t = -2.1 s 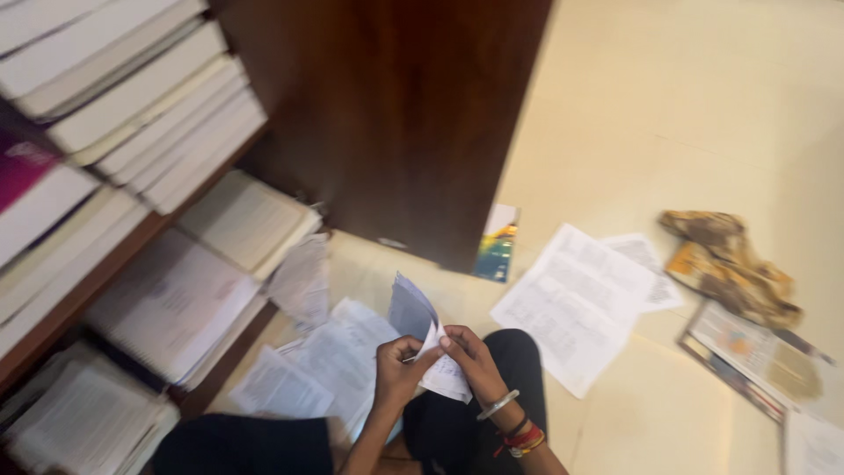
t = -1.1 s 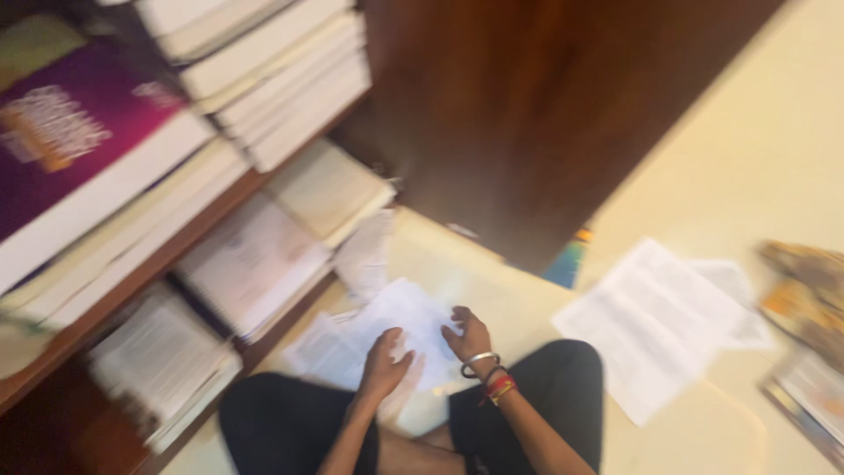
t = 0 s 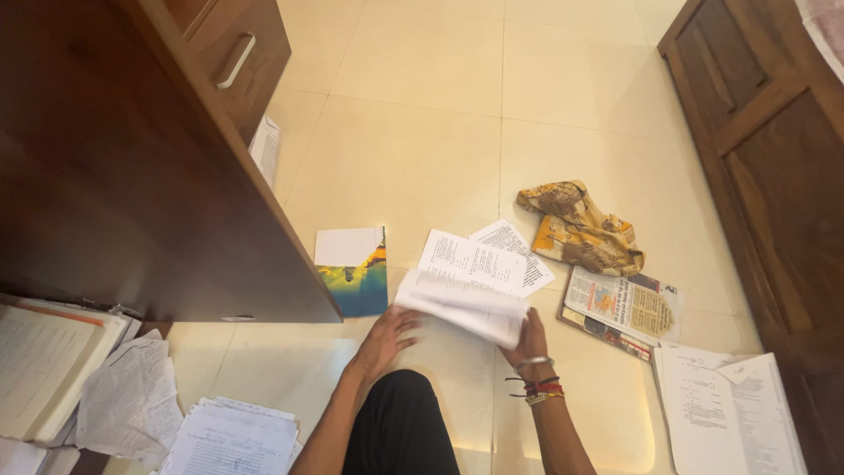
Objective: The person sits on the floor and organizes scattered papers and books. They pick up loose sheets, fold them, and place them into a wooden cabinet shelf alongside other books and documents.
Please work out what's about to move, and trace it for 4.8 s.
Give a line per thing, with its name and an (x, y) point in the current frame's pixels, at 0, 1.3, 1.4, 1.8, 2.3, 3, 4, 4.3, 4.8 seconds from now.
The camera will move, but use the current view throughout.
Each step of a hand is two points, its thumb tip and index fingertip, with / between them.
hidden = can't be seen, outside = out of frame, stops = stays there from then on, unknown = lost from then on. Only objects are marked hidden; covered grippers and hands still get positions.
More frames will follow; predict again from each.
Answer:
printed exam paper marked A: (464, 296) (369, 338) (334, 351) (214, 366) (117, 392) (71, 376) stops
thick coverless white book: (703, 416) hidden hidden hidden hidden hidden (664, 353) (671, 367) (555, 346)
loose white printed pages: (728, 412) (728, 412) hidden hidden hidden hidden (716, 355) (722, 370) (616, 344)
left hand: (400, 310)/(413, 307) (385, 343)/(388, 324) (363, 344)/(363, 322) (285, 356)/(271, 340) (221, 401)/(225, 382) (240, 379)/(243, 368) (501, 415)/(508, 374) (501, 408)/(503, 381) (493, 368)/(489, 353)
right hand: (518, 310)/(503, 300) (460, 302)/(454, 291) (444, 318)/(437, 290) (371, 315)/(363, 303) (278, 314)/(273, 312) (272, 320)/(262, 310) (611, 371)/(641, 366) (627, 374)/(634, 376) (530, 369)/(534, 361)

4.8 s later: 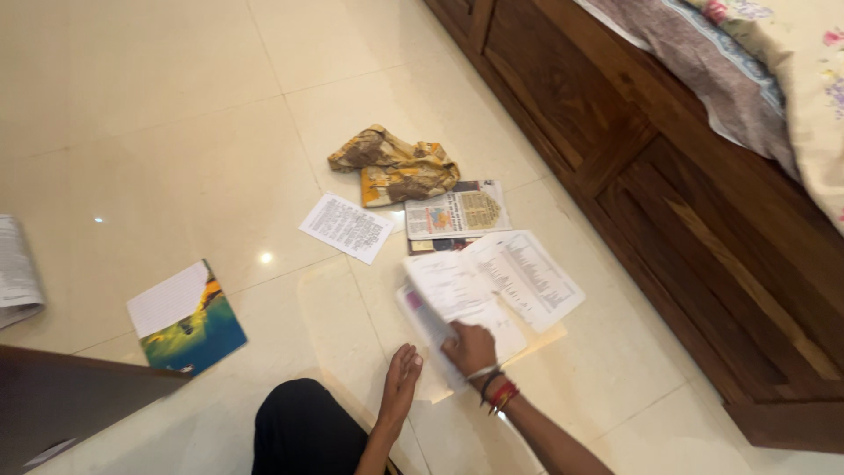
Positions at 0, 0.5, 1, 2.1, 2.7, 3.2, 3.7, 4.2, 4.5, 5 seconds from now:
thick coverless white book: (455, 317) (393, 334) (398, 341) (270, 397) outside outside outside outside outside outside
loose white printed pages: (501, 288) (451, 299) (452, 282) (434, 290) (368, 347) stops
left hand: (418, 359)/(409, 346) (390, 344)/(394, 346) (384, 352)/(376, 341) (274, 383)/(254, 361) outside outside outside outside outside (206, 418)/(149, 410)
right hand: (449, 341)/(449, 332) (405, 361)/(407, 348) (462, 305)/(466, 302) (404, 305)/(398, 280) (197, 433)/(188, 419) outside outside outside outside (223, 339)/(214, 315)

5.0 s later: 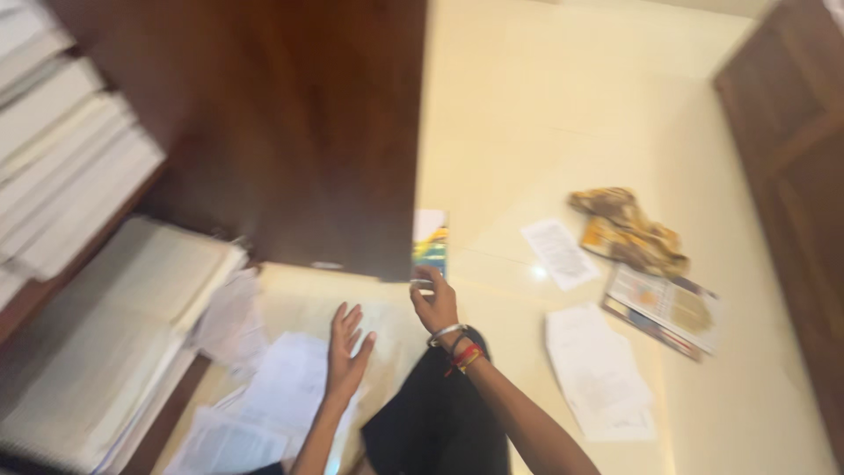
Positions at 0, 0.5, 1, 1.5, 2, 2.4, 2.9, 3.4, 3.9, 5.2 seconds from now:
folded Hindi newspaper: (663, 305) (663, 305) (643, 325) (604, 313) (498, 282) (337, 294) (172, 325) (180, 259) (185, 251) (185, 251)
left hand: (373, 336)/(345, 304) (486, 341)/(477, 306) (487, 366)/(478, 332) (479, 347)/(475, 322) (453, 312)/(456, 297) (348, 321)/(346, 304) (258, 327)/(237, 315) (291, 293)/(296, 281) (309, 307)/(301, 294) (486, 362)/(482, 328)
right hand: (414, 288)/(418, 268) (553, 331)/(567, 318) (583, 342)/(598, 322) (555, 328)/(554, 319) (519, 277)/(513, 264) (392, 281)/(394, 241) (332, 298)/(318, 285) (310, 230)/(313, 217) (316, 253)/(317, 229) (574, 338)/(602, 327)

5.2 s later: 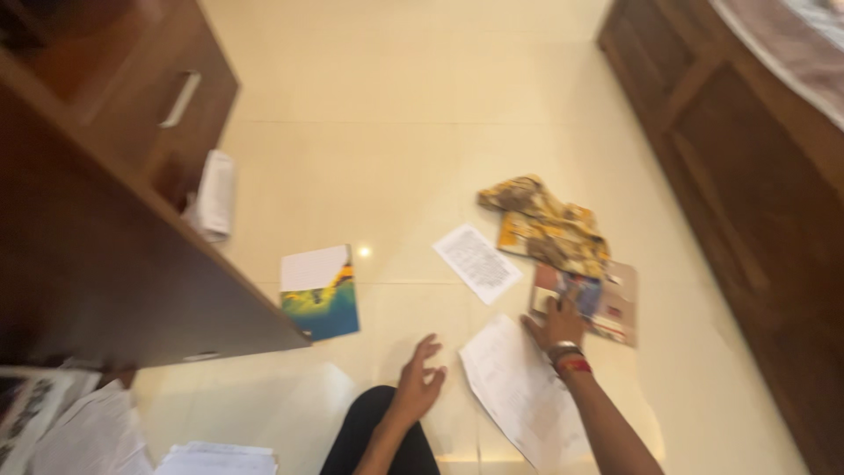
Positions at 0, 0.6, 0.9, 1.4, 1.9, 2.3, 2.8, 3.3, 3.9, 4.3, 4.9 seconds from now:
glossy IKEA catalogue: (585, 300) (569, 305) (530, 297) (466, 312) (373, 355) (283, 394) (247, 432) (211, 439) (89, 458) (113, 444) (86, 470)
left hand: (443, 370)/(433, 336) (433, 366)/(425, 341) (435, 362)/(421, 333) (417, 339)/(399, 306) (363, 352)/(363, 326) (300, 406)/(304, 383) (286, 415)/(285, 394) (248, 422)/(253, 394) (190, 428)/(155, 425) (126, 433)/(98, 439) (118, 459)/(86, 463)
right hand: (527, 318)/(550, 299) (534, 320)/(539, 308) (537, 314)/(538, 299) (527, 273)/(511, 263) (459, 263)/(442, 260) (411, 294)/(395, 306) (371, 339)/(340, 306) (332, 341)/(306, 314) (255, 350)/(227, 340) (187, 345)/(156, 331) (185, 356)/(177, 346)

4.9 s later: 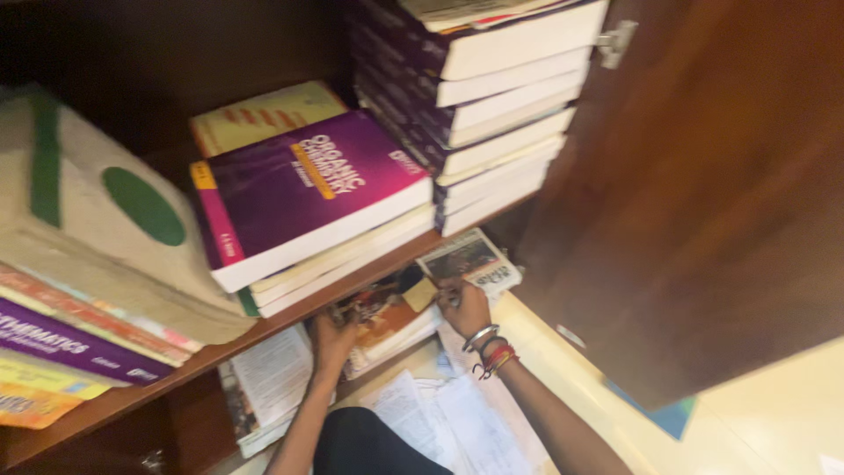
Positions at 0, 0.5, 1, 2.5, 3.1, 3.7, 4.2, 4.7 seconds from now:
glossy IKEA catalogue: (382, 314) (364, 270) stops
blue-green notebook with torn cover: (666, 416) (666, 416) (666, 416) (650, 374) (662, 434) (804, 473) outside (729, 381)
left hand: (357, 306)/(346, 290) (399, 320)/(380, 287) (546, 398)/(547, 361) (553, 432)/(538, 379) (524, 443)/(527, 427) (577, 407)/(580, 374) (583, 423)/(598, 397) (506, 372)/(520, 342)
right hand: (441, 294)/(442, 283) (522, 365)/(518, 350) (610, 426)/(616, 413) (596, 461)/(605, 453) (593, 440)/(620, 448) outside/(647, 462) (601, 474)/(614, 451) (594, 394)/(610, 358)

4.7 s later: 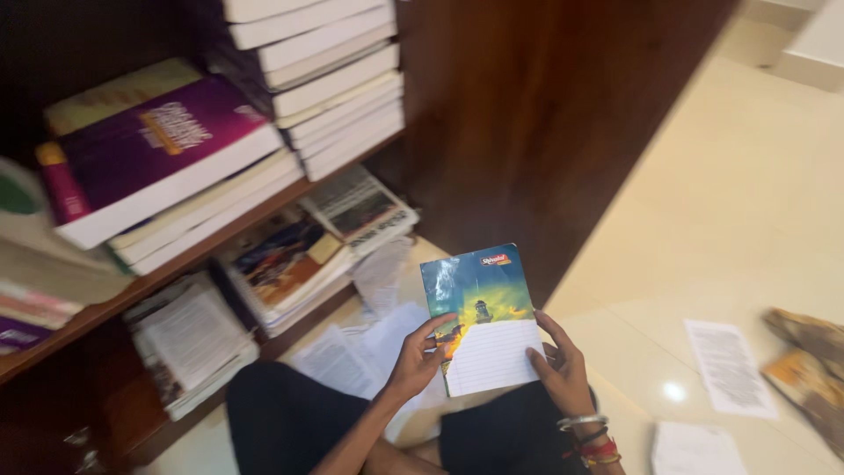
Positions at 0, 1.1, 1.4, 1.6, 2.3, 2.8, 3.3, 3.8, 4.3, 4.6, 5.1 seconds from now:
folded handwritten white sheets: (398, 340) (398, 340) (398, 340) (398, 340) (398, 340) (399, 319) (393, 311) (367, 289) (400, 245) (389, 242) (372, 237)
blue-green notebook with torn cover: (483, 319) (359, 219) (361, 217) (327, 186) stops
left hand: (446, 348)/(454, 317) (412, 305)/(393, 277) (402, 313)/(379, 290) (397, 332)/(387, 312) (389, 307)/(381, 292) (399, 349)/(375, 339) (387, 335)/(375, 319) (371, 307)/(359, 281) (406, 295)/(395, 273) (405, 292)/(387, 275) (476, 337)/(461, 305)
right hand: (528, 350)/(538, 312) (452, 254)/(460, 238) (433, 260)/(441, 247) (440, 273)/(449, 258) (473, 333)/(469, 329) (448, 342)/(457, 321) (447, 327)/(447, 308) (436, 304)/(430, 293) (442, 254)/(446, 244) (439, 264)/(440, 252) (491, 294)/(494, 279)

